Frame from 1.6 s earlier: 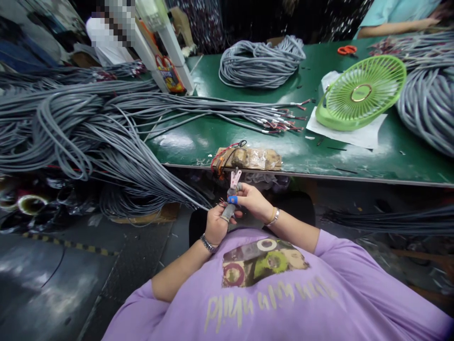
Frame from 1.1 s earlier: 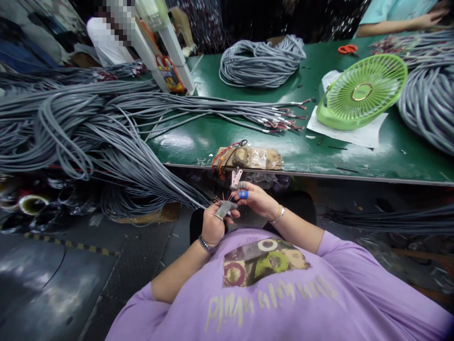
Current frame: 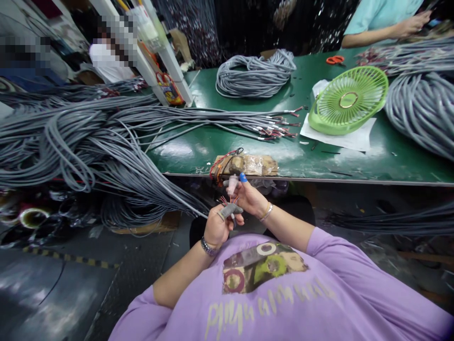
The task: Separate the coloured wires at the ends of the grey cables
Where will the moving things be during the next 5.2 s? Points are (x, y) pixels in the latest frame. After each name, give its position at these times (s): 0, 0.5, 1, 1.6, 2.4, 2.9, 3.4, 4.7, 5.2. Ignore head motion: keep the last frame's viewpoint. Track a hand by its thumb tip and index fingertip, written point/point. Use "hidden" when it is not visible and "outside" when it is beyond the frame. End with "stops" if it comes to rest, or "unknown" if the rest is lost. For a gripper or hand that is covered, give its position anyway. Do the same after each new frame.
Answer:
left hand: (235, 205)/(240, 210) (232, 203)/(238, 207) (232, 203)/(237, 209) (230, 203)/(237, 206) (231, 207)/(237, 209) (227, 202)/(234, 204) (228, 206)/(231, 205) (227, 205)/(230, 208) (231, 205)/(232, 209)
right hand: (241, 171)/(229, 184) (239, 176)/(230, 186) (239, 172)/(228, 183) (238, 179)/(236, 187) (240, 173)/(228, 183) (235, 179)/(231, 186) (237, 176)/(231, 187) (237, 173)/(230, 183) (235, 173)/(230, 182)

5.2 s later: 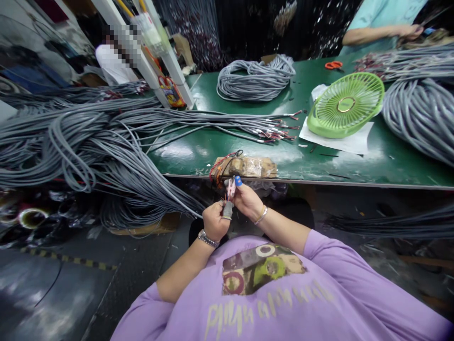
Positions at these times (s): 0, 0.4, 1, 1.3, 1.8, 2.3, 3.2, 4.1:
bunch of grey cables with coloured wire ends: (199, 213) (199, 214) (193, 214) (187, 215) hidden hidden hidden hidden
bunch of grey cables with coloured wire ends: (195, 128) (195, 128) (195, 128) (195, 128) (195, 128) (200, 128) (207, 128) (206, 131)
left hand: (230, 207)/(232, 211) (229, 208)/(231, 213) (222, 206)/(227, 208) (226, 206)/(225, 201) (208, 175)/(211, 174) (210, 133)/(210, 125) (221, 134)/(216, 121) (223, 133)/(210, 125)
right hand: (234, 175)/(230, 183) (239, 175)/(230, 184) (242, 182)/(238, 190) (250, 187)/(247, 189) (272, 157)/(268, 158) (269, 159)/(269, 164) (268, 158)/(267, 162) (269, 157)/(273, 164)

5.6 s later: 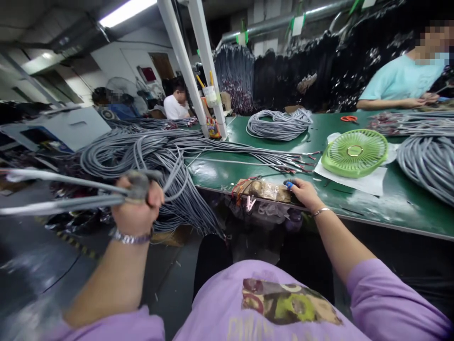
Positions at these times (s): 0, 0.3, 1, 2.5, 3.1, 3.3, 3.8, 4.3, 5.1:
bunch of grey cables with coloured wire ends: (124, 194) (178, 218) (175, 212) (221, 217) (213, 214) (216, 220) (231, 217) (226, 214) (224, 214)
left hand: (130, 176)/(147, 187) (191, 215)/(195, 219) (189, 208)/(208, 216) (248, 233)/(253, 223) (230, 223)/(232, 231) (235, 234)/(234, 239) (246, 239)/(245, 242) (246, 229)/(240, 244) (243, 221)/(242, 231)
right hand: (287, 183)/(284, 185) (283, 181)/(280, 181) (276, 166)/(279, 166) (241, 250)/(238, 249) (234, 253)/(230, 253) (243, 236)/(243, 236) (252, 225)/(255, 228) (245, 223)/(247, 227) (246, 222)/(248, 226)

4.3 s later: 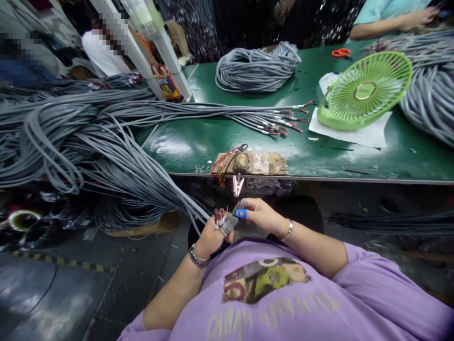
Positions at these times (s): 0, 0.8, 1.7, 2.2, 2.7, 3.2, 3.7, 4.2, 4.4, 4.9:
bunch of grey cables with coloured wire ends: (204, 218) (200, 215) (202, 216) (202, 217) (198, 213) (200, 208) stops
left hand: (237, 218)/(232, 236) (232, 210)/(233, 221) (236, 215)/(233, 228) (233, 213)/(233, 225) (230, 213)/(230, 224) (236, 210)/(232, 218) (239, 207)/(234, 217) (236, 209)/(233, 222) (238, 205)/(235, 216) (236, 208)/(234, 221)
right hand: (235, 214)/(238, 215) (235, 213)/(240, 214) (229, 210)/(231, 209) (231, 209)/(235, 209) (246, 193)/(242, 204) (241, 176)/(233, 189) (242, 169)/(230, 182) (241, 175)/(232, 183) (243, 172)/(232, 183) (245, 172)/(232, 182)

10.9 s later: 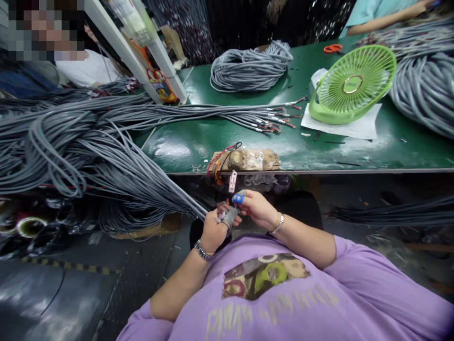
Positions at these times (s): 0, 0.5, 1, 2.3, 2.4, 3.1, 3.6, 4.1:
left hand: (237, 211)/(237, 214) (228, 206)/(231, 210) (233, 211)/(234, 216) (230, 211)/(232, 220) (230, 212)/(232, 221) (229, 211)/(230, 217) (231, 213)/(233, 221) (226, 208)/(228, 214)
right hand: (233, 199)/(239, 203) (235, 203)/(232, 200) (229, 201)/(235, 205) (227, 208)/(226, 207) (226, 209)/(227, 207) (223, 208)/(228, 208) (226, 209)/(229, 208) (227, 206)/(230, 206)

